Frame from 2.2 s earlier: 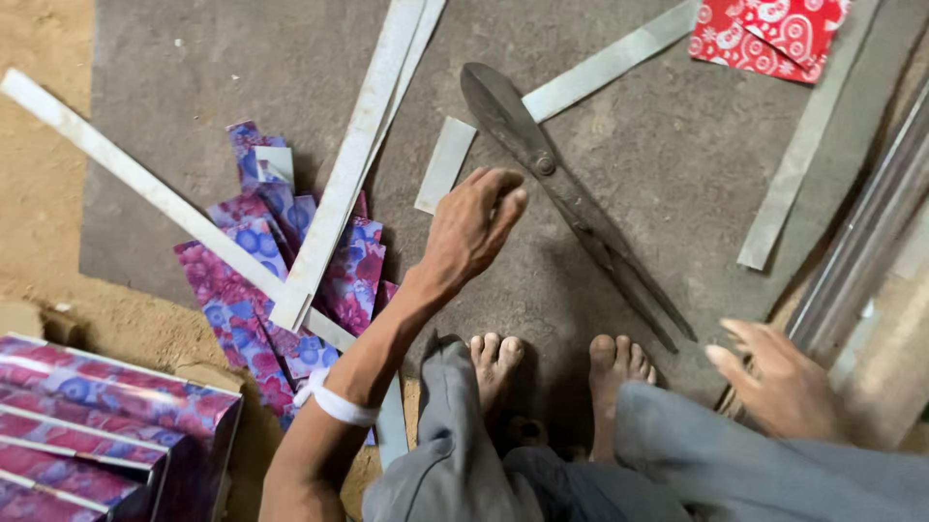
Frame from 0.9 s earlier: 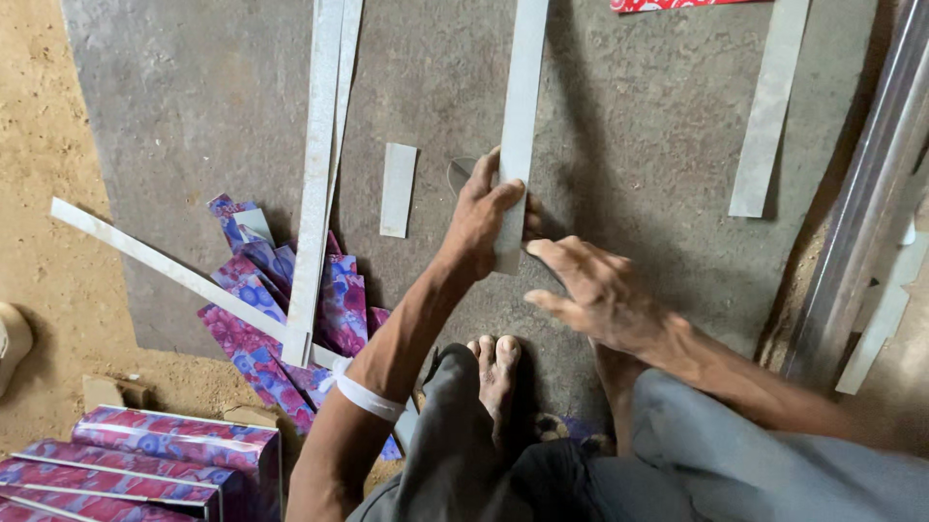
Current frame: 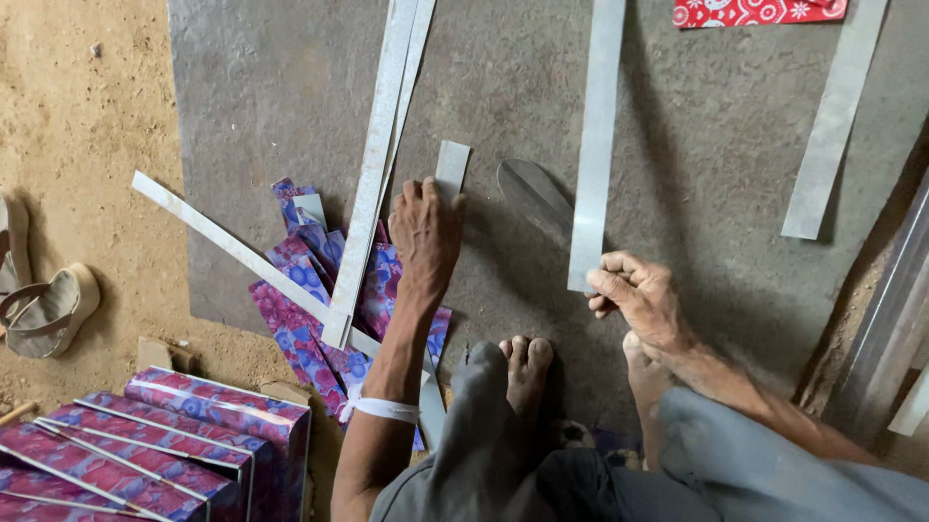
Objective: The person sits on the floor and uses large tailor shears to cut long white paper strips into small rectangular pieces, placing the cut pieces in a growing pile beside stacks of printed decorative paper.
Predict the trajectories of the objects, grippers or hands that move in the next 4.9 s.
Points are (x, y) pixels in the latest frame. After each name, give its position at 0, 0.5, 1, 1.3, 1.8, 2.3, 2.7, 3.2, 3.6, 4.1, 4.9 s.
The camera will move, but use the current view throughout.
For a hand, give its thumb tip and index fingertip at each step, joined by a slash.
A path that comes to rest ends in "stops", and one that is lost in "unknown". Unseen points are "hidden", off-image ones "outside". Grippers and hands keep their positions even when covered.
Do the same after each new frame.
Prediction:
large metal shears: (559, 218) (559, 218) (559, 218) (559, 218) (559, 218) (596, 269) (598, 254) (589, 254) (577, 242) (574, 239) (536, 175)
long white strips: (598, 145) (576, 147) (566, 150) (560, 145) (566, 154) (512, 123) (521, 112) (483, 94) (526, 96) (525, 101) (477, 55)
small white template piece: (451, 171) (449, 179) (481, 201) (561, 226) (566, 230) (474, 192) (474, 180) (437, 151) (464, 168) (465, 168) (428, 111)
left hand: (464, 197)/(437, 182) (445, 198)/(428, 193) (466, 209)/(466, 212) (545, 230)/(540, 197) (564, 216)/(562, 187) (474, 189)/(475, 147) (470, 183)/(475, 148) (430, 160)/(440, 125) (453, 177)/(466, 142) (455, 178)/(469, 144) (420, 117)/(434, 83)
right hand: (598, 274)/(590, 272) (587, 275)/(582, 272) (580, 269)/(573, 268) (568, 262)/(564, 260) (565, 287)/(584, 277) (663, 356)/(687, 339) (688, 356)/(714, 350) (690, 382)/(676, 360) (644, 334)/(632, 304) (632, 326)/(630, 314) (592, 266)/(593, 257)

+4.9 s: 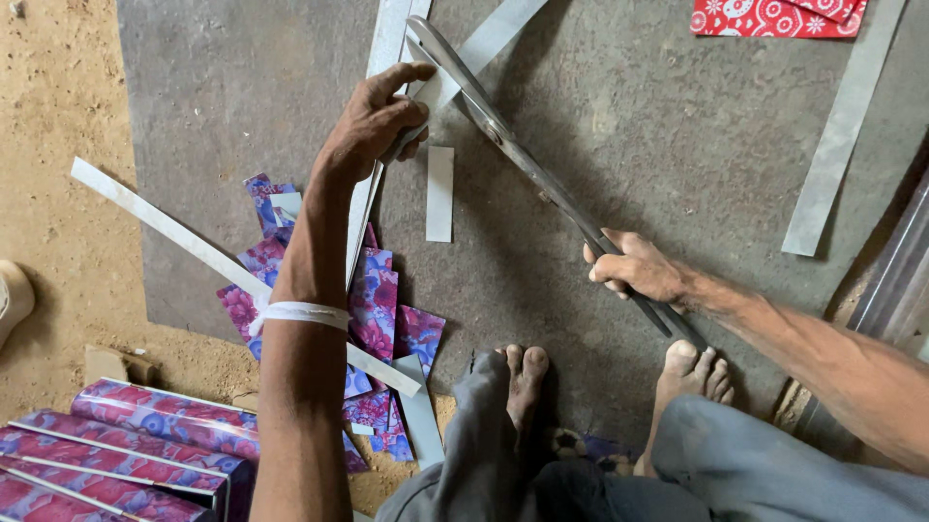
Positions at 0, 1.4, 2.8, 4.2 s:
large metal shears: (544, 181) (580, 257) (577, 241) (584, 234)
long white strips: (482, 46) (519, 42) (593, 93) (497, 61)
small white template piece: (427, 104) (434, 172) (567, 163) (436, 120)
small white cut pieces: hidden (442, 165) (426, 195) (426, 195)
left hand: (419, 112)/(434, 74) (452, 193)/(413, 151) (580, 139)/(572, 97) (435, 122)/(448, 89)
right hand: (592, 274)/(592, 264) (638, 344)/(671, 316) (574, 265)/(594, 222) (637, 335)/(627, 295)

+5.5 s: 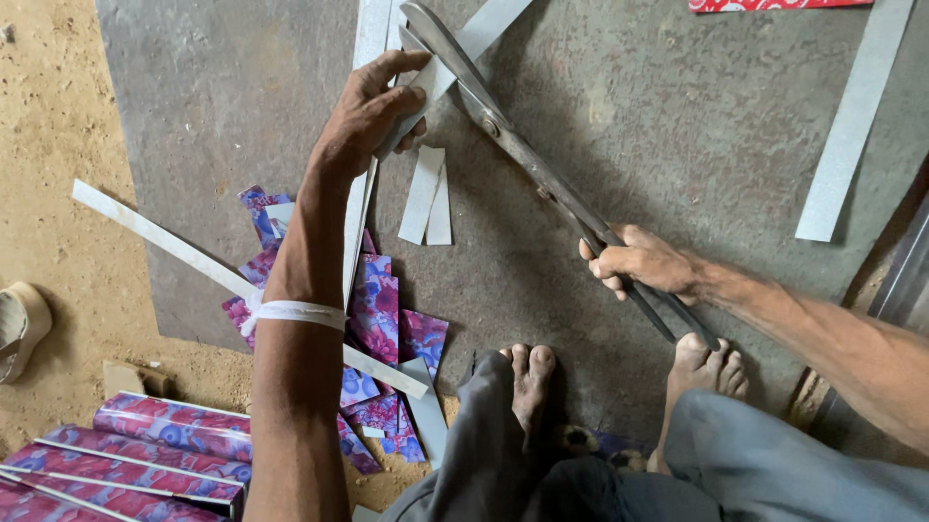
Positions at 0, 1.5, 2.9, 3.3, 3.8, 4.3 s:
large metal shears: (552, 181) (557, 191) (572, 225) stops
long white strips: (472, 43) (532, 45) (581, 87) (614, 135) (525, 178) (500, 172)
small white template piece: (421, 96) (394, 132) (421, 176) (400, 184) (503, 203) (513, 208)
small white cut pieces: hidden (394, 128) (420, 173) (405, 191) (398, 208) (398, 208)
left hand: (418, 93)/(430, 58) (410, 146)/(394, 122) (422, 188)/(408, 185) (392, 187)/(385, 191) (502, 190)/(507, 176) (497, 185)/(499, 160)
right hand: (593, 265)/(585, 260) (626, 281)/(631, 257) (630, 102)/(646, 77) (676, 167)/(675, 164) (555, 252)/(561, 249) (551, 322)/(563, 285)

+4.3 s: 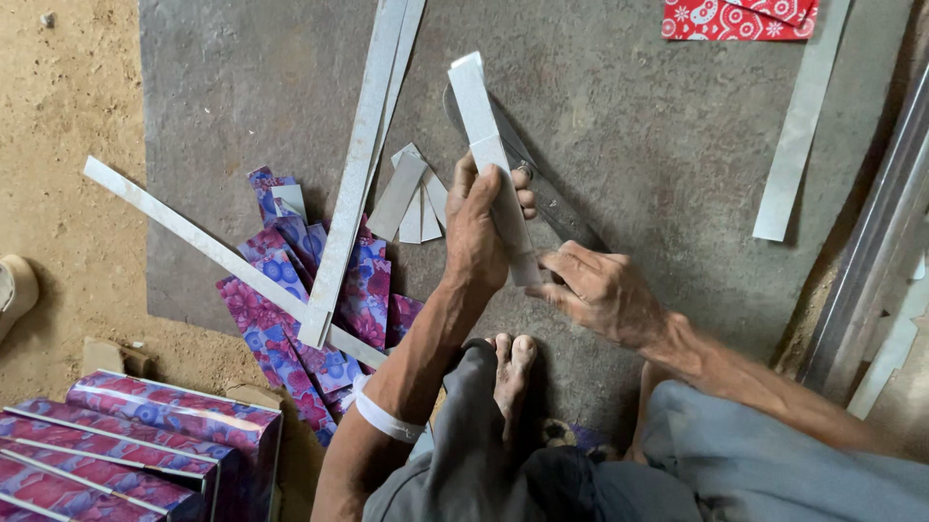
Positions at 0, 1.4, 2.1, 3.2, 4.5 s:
large metal shears: (563, 218) (570, 213) (528, 145) (524, 142) (538, 159)
long white strips: (492, 162) (445, 56) (449, 37) (439, 53) (496, 50)
small white template piece: (502, 196) (412, 96) (421, 70) (425, 72) (407, 108)
left hand: (489, 172)/(492, 153) (410, 97)/(424, 62) (410, 75)/(426, 40) (417, 73)/(431, 43) (410, 111)/(407, 85)
right hand: (533, 300)/(545, 265) (614, 312)/(618, 304) (579, 239)/(567, 215) (573, 233)/(567, 230) (605, 243)/(601, 224)

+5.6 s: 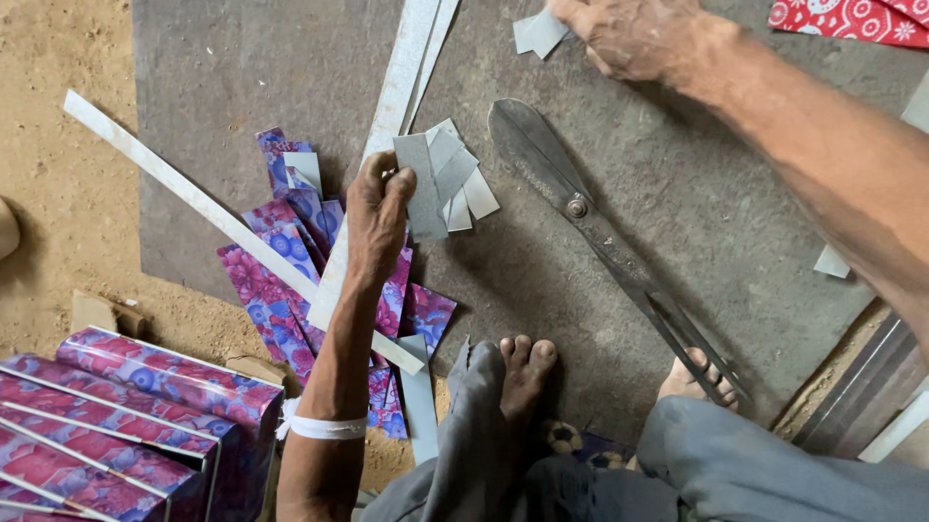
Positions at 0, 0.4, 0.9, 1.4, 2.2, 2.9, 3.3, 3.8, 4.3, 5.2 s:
long white strips: (581, 38) (585, 44) (600, 78) (539, 208) (629, 38) stops
small white template piece: (418, 186) (427, 188) (414, 189) (521, 228) (512, 229) (568, 209) (575, 229) (584, 248) (586, 242) (524, 187)
long white strips with rust stains: (383, 138) (383, 138) (383, 138) (383, 138) (383, 138) (391, 110) (472, 135) (561, 140) (571, 132) (555, 97)
left hand: (409, 173)/(412, 158) (417, 173)/(414, 153) (405, 176)/(396, 158) (501, 209)/(477, 143) (490, 218)/(485, 181) (387, 147)/(363, 142) (468, 138)/(461, 104) (560, 157)/(542, 103) (559, 166)/(552, 122) (526, 179)/(525, 151)

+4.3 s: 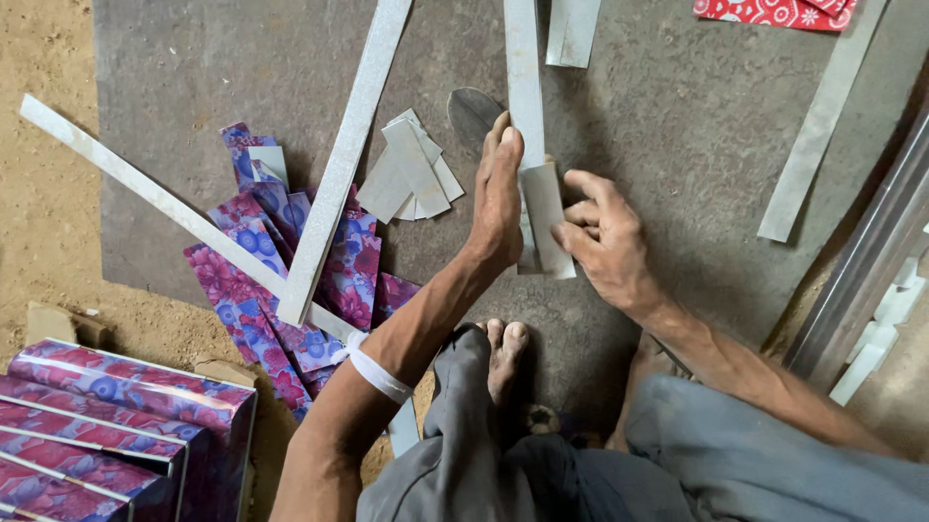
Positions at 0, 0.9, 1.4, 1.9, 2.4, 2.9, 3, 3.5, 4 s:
large metal shears: (559, 218) (559, 218) (591, 217) (557, 179) (539, 149) (536, 149) (537, 147) (535, 142) (554, 194)
small white template piece: (547, 220) (486, 172) (422, 95) (437, 97) (425, 71) (426, 72) (428, 71) (437, 80) (393, 131)
long white strips with rust stains: (525, 116) (509, 85) (483, 26) (494, 39) (477, 21) (477, 25) (482, 22) (493, 31) (515, 24)
left hand: (517, 148)/(509, 111) (487, 163)/(485, 138) (424, 91)/(438, 59) (431, 96)/(442, 71) (423, 66)/(435, 42) (424, 67)/(436, 41) (427, 67)/(438, 41) (434, 77)/(446, 51) (397, 145)/(385, 134)
right hand: (559, 227)/(571, 180) (582, 276)/(604, 226) (627, 313)/(635, 320) (604, 276)/(582, 229) (585, 244)/(569, 220) (577, 239)/(565, 234) (578, 236)/(566, 233) (570, 229)/(552, 218) (590, 277)/(614, 242)

